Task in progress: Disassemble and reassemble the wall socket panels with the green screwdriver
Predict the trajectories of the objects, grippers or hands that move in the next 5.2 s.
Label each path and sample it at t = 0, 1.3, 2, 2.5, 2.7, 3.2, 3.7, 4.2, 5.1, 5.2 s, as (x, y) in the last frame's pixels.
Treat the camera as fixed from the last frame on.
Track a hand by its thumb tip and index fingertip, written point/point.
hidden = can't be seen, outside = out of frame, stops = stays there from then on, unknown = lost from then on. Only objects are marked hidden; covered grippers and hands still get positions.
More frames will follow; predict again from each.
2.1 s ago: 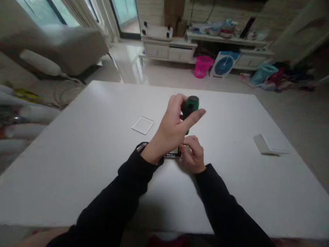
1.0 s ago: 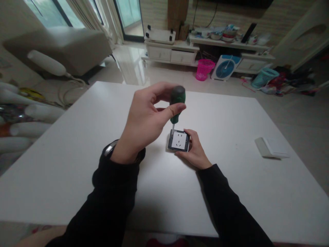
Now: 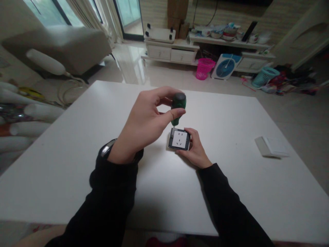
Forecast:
green-handled screwdriver: (176, 119) (177, 122) (177, 122) (178, 123) (178, 123) (178, 124) (177, 124) (178, 128) (175, 125) (175, 125)
left hand: (186, 112)/(185, 101) (187, 115)/(186, 105) (186, 116)/(187, 105) (184, 117)/(188, 107) (184, 117)/(188, 107) (184, 120)/(190, 108) (179, 120)/(194, 105) (178, 121)/(194, 113) (175, 119)/(189, 110) (175, 119)/(189, 110)

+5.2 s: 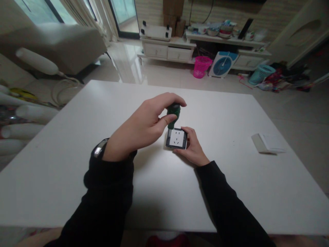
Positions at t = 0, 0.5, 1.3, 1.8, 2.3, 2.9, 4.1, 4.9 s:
green-handled screwdriver: (172, 123) (171, 123) (171, 122) (172, 123) (174, 119) (171, 117) (170, 120) (172, 120)
left hand: (171, 117)/(186, 108) (172, 117)/(185, 107) (172, 116)/(186, 107) (172, 117)/(187, 108) (185, 120)/(188, 111) (179, 114)/(183, 107) (184, 111)/(187, 108) (181, 109)/(186, 97)

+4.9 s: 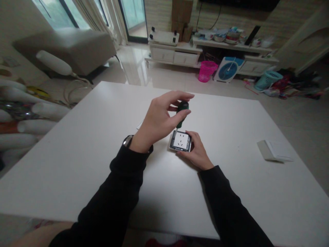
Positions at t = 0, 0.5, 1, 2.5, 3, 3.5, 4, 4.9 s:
left hand: (189, 112)/(194, 101) (191, 110)/(191, 105) (193, 117)/(194, 111) (185, 119)/(197, 115) (186, 116)/(192, 107) (191, 115)/(191, 108) (188, 115)/(191, 110) (183, 114)/(194, 107)

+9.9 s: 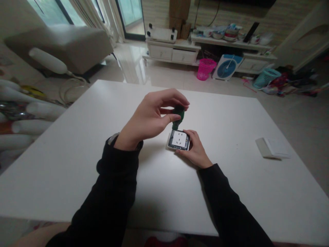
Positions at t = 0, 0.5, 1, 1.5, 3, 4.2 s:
green-handled screwdriver: (176, 123) (176, 118) (156, 113) (155, 117) (150, 122) (123, 161)
wall socket box with black rim: (178, 140) (178, 141) (178, 142) (177, 142) (170, 149) (170, 148)
left hand: (183, 118)/(187, 107) (182, 99)/(178, 88) (147, 76)/(144, 70) (150, 74)/(146, 69) (151, 75)/(148, 77) (138, 140)/(135, 134)
right hand: (176, 151)/(182, 131) (177, 152)/(181, 131) (177, 153)/(181, 133) (176, 154)/(181, 132) (170, 161)/(175, 137) (200, 189)/(190, 176)

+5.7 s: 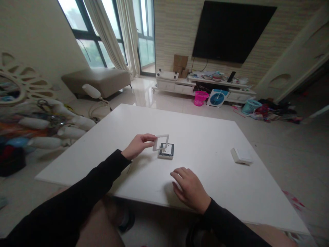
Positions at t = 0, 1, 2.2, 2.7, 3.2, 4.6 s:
wall socket box with black rim: (166, 151) (166, 151) (166, 151) (167, 151) (168, 156) (176, 173)
white square socket cover frame: (161, 143) (177, 168) (174, 178) (195, 162) (200, 160) (177, 173)
left hand: (157, 144)/(157, 140) (170, 167)/(170, 162) (177, 194)/(175, 190) (164, 161)/(165, 143) (166, 163)/(168, 151) (173, 184)/(177, 164)
right hand: (176, 184)/(170, 179) (186, 167)/(185, 164) (169, 195)/(173, 173) (210, 165)/(186, 157) (215, 168)/(191, 154) (180, 184)/(177, 164)

